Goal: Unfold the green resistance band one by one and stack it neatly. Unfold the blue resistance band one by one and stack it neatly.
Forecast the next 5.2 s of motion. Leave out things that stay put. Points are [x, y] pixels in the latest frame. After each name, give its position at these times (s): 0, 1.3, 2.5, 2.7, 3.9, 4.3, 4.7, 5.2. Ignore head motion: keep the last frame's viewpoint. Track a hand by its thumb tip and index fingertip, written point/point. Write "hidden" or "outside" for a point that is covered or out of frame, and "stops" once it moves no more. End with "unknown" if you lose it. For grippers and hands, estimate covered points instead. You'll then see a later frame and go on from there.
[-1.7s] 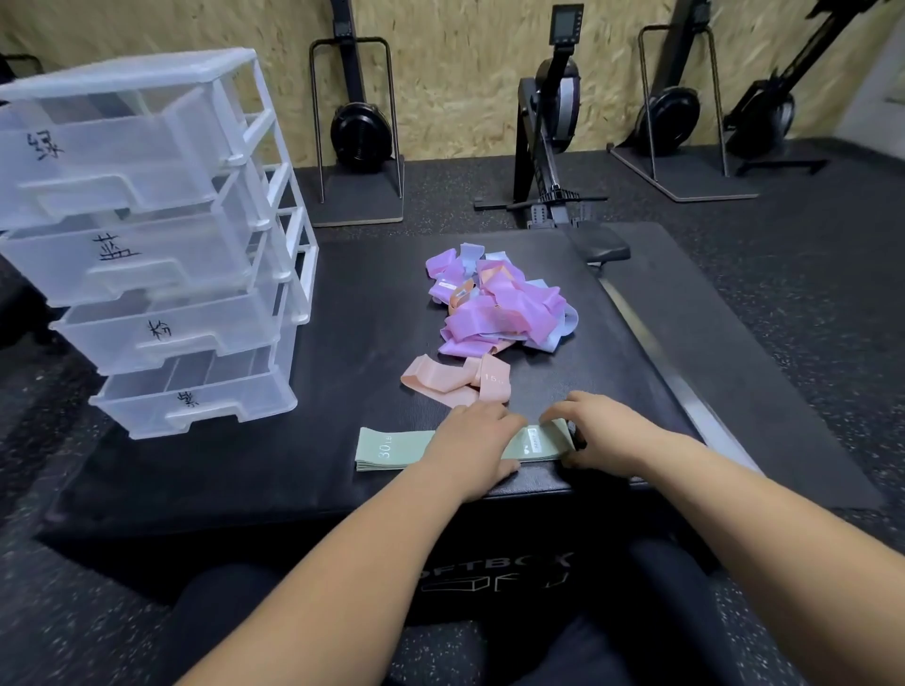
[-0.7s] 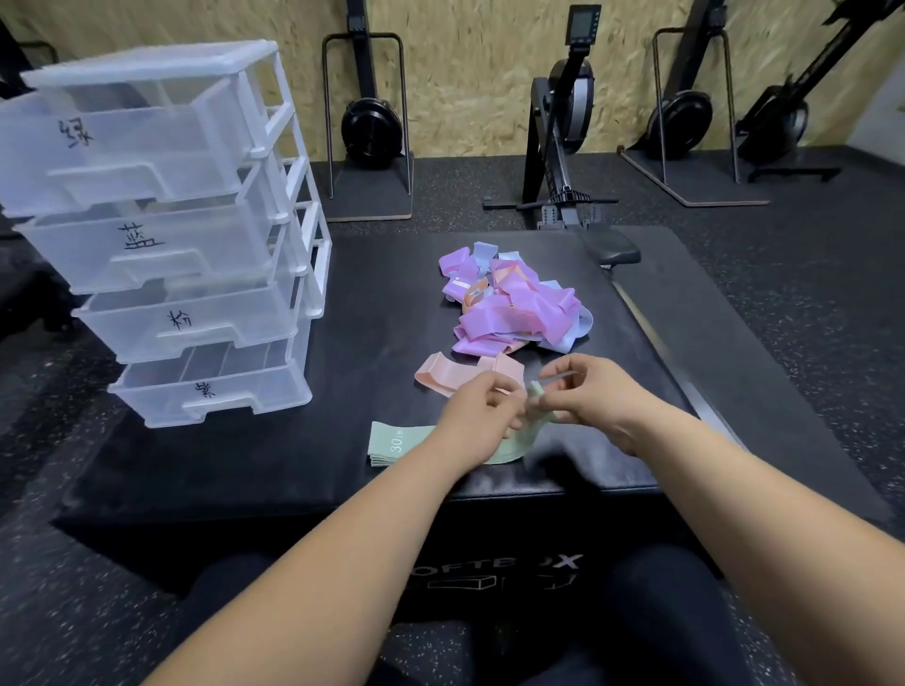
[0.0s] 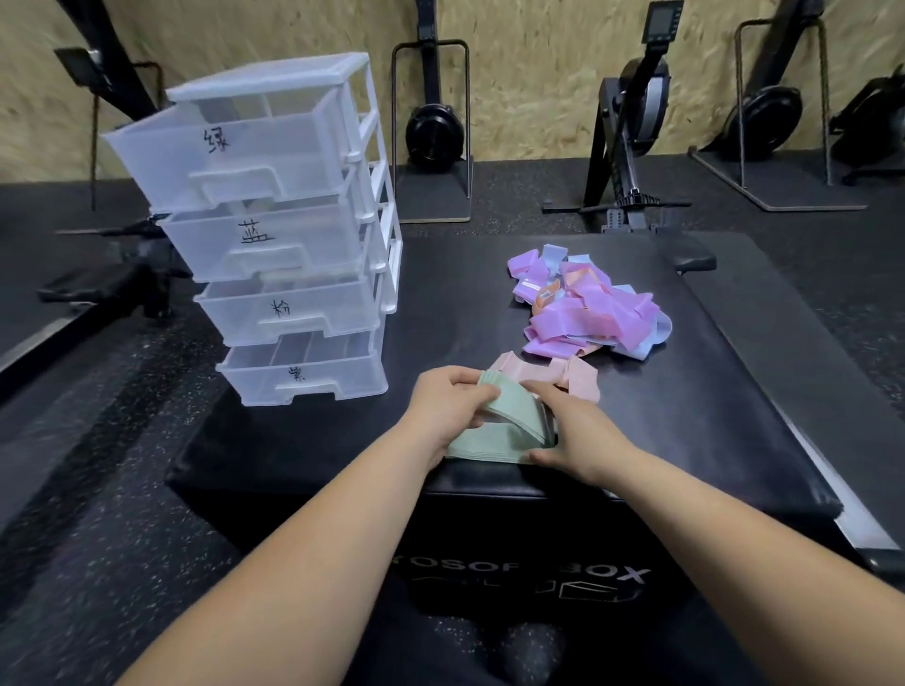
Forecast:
stack of green resistance bands: [506, 427] [478, 441] [451, 387] [449, 349] [433, 305] [435, 330] stops
left hand: [493, 395]/[494, 385] [464, 457]/[473, 407] [455, 371]/[444, 360] [443, 341]/[428, 330] [468, 316]/[453, 299] [521, 369]/[516, 339] [554, 395]/[544, 355] [581, 362]/[572, 332]
right hand: [524, 460]/[523, 385] [497, 460]/[489, 425] [467, 351]/[452, 335] [458, 314]/[447, 295] [474, 318]/[472, 301] [547, 364]/[541, 347] [608, 378]/[600, 363] [657, 349]/[638, 330]

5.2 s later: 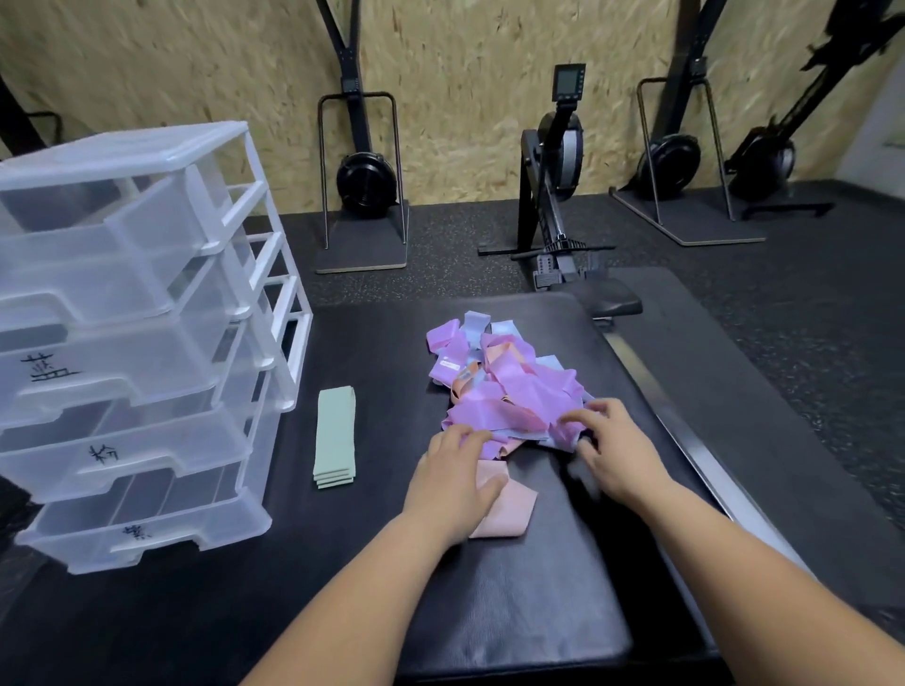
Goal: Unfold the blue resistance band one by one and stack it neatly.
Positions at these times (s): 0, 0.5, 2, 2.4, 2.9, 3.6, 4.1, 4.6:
pink resistance band: [502, 502] [502, 502] [502, 502] [502, 502] [502, 502] [497, 499] [512, 461] [512, 461]
blue resistance band: [568, 431] [581, 394] [434, 532] [458, 610] [448, 610] [422, 584] [415, 554] [440, 539]
left hand: [500, 473]/[489, 432] [536, 431]/[529, 393] [407, 543]/[394, 538] [409, 629]/[402, 602] [463, 546]/[469, 507] [434, 513]/[427, 510] [421, 455]/[417, 452] [423, 438]/[423, 436]
right hand: [583, 444]/[561, 422] [592, 386]/[578, 375] [512, 513]/[516, 504] [535, 578]/[514, 576] [514, 551]/[492, 537] [520, 524]/[525, 523] [542, 419]/[549, 399] [438, 492]/[435, 486]

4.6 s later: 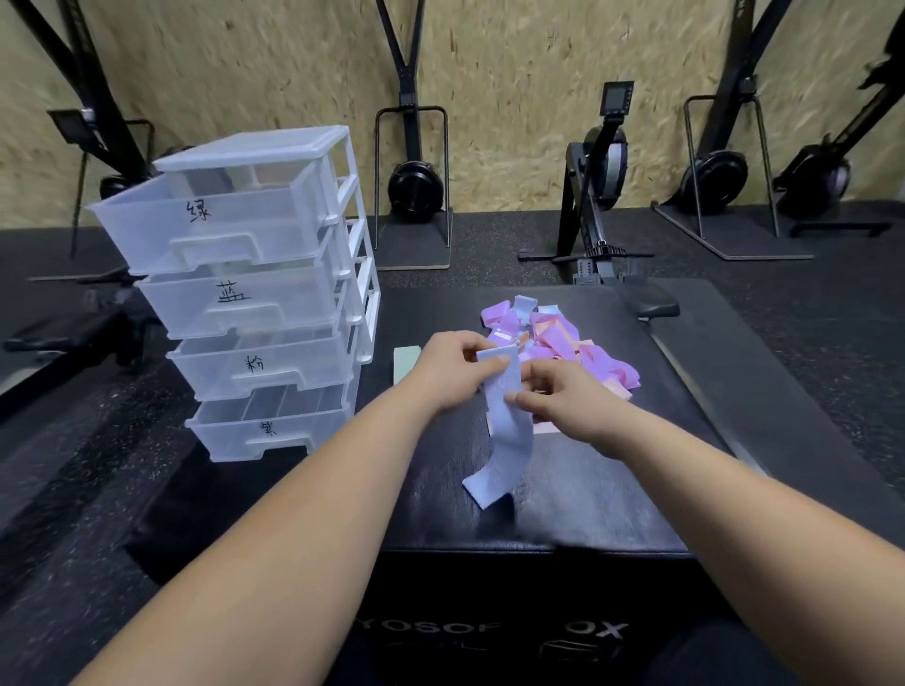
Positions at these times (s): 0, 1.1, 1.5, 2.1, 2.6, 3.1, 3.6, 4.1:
blue resistance band: [509, 431] [510, 493] [520, 494] stops
blue resistance band: hidden hidden hidden hidden hidden [550, 304] [567, 266] [544, 324]
left hand: [499, 359]/[498, 359] [419, 480]/[409, 477] [433, 466]/[428, 450] [506, 404]/[494, 373] [521, 408]/[499, 375] [514, 380]/[491, 375] [521, 351]/[511, 329] [543, 322]/[546, 308]
right hand: [509, 396]/[506, 394] [595, 489]/[599, 470] [586, 473]/[585, 454] [536, 362]/[534, 346] [532, 347]/[528, 353] [570, 284]/[571, 279] [607, 204]/[606, 205] [562, 249]/[565, 246]

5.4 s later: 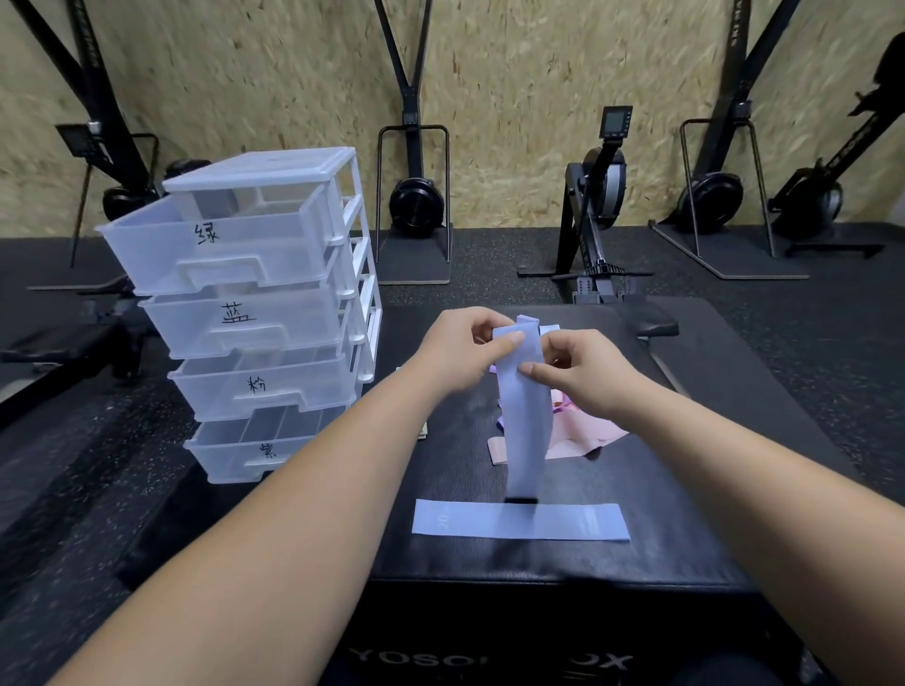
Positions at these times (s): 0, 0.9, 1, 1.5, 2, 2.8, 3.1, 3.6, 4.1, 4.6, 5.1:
blue resistance band: [525, 409] [516, 470] [520, 482] [516, 508] [518, 519] [519, 519] stops
blue resistance band: hidden hidden hidden hidden hidden hidden hidden [538, 368] [542, 368] [574, 334] [566, 327]
left hand: [512, 337]/[511, 335] [423, 427]/[423, 412] [419, 458]/[425, 436] [413, 499]/[422, 491] [424, 513]/[427, 484] [433, 536]/[435, 501] [471, 486]/[469, 451] [526, 417]/[499, 378] [538, 432]/[503, 380] [543, 405]/[504, 364] [570, 317]/[561, 293]
right hand: [520, 366]/[538, 373] [575, 483]/[581, 484] [586, 493]/[591, 489] [597, 501]/[605, 485] [597, 521]/[603, 505] [609, 549]/[600, 515] [577, 484]/[576, 469] [546, 376]/[540, 355] [568, 359]/[558, 350] [584, 312]/[591, 303] [567, 283]/[577, 289]

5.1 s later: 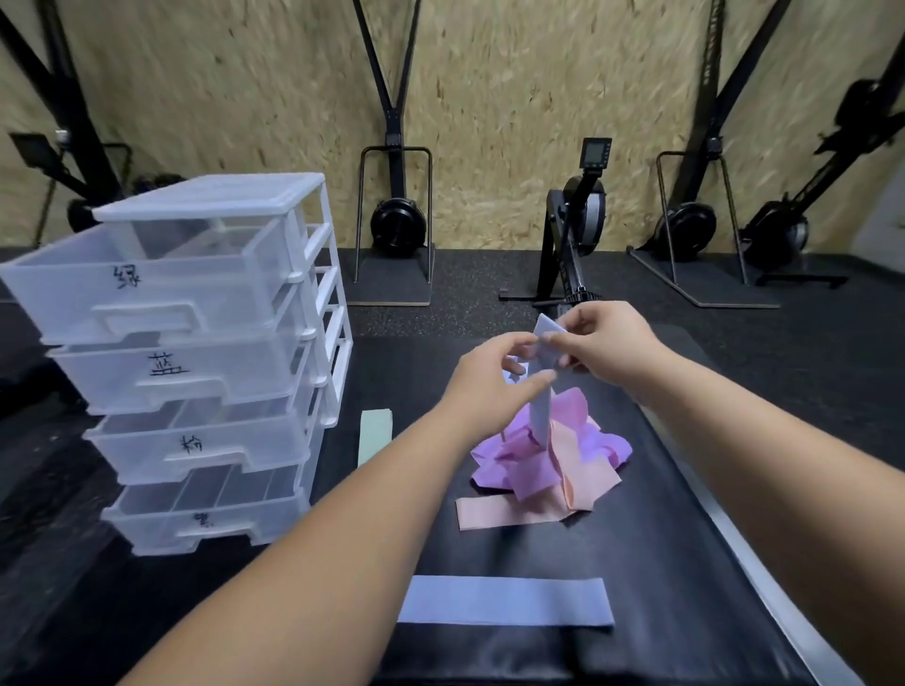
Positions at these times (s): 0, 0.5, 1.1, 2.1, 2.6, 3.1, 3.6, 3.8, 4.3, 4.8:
blue resistance band: [543, 385] [513, 397] [497, 423] [490, 579] [489, 601] stops
left hand: [548, 376]/[538, 347] [499, 362]/[510, 359] [480, 338]/[480, 342] [385, 563]/[383, 547] [383, 587]/[387, 576] [390, 629]/[407, 566] [413, 616]/[420, 550] [443, 570]/[445, 516] [495, 471]/[477, 430] [500, 471]/[471, 428]
right hand: [544, 336]/[556, 343] [540, 372]/[536, 352] [494, 439]/[502, 426] [599, 584]/[588, 557] [588, 608]/[575, 585] [589, 635]/[570, 588] [570, 625]/[563, 577] [547, 575]/[542, 542] [512, 438]/[508, 413] [487, 401]/[500, 402]

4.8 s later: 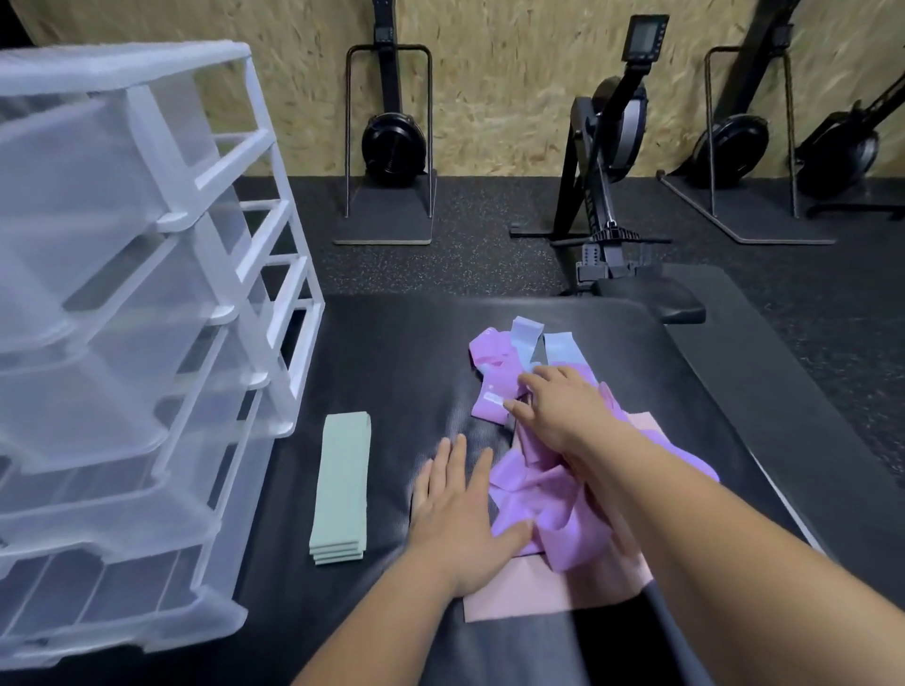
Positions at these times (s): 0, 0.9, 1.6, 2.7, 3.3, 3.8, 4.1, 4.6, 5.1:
blue resistance band: [526, 341] [526, 341] [530, 364] [630, 412] [561, 523] [553, 596] [534, 544] outside outside
left hand: [528, 517]/[483, 441] [533, 528]/[482, 440] [538, 533]/[484, 442] [554, 417]/[521, 350] [598, 476]/[591, 430] [605, 570]/[585, 544] [429, 534]/[429, 539] outside outside
right hand: [505, 400]/[524, 397] [518, 402]/[523, 395] [545, 402]/[555, 383] [731, 288]/[691, 280] [678, 521]/[704, 445] [603, 627]/[621, 579] outside outside outside

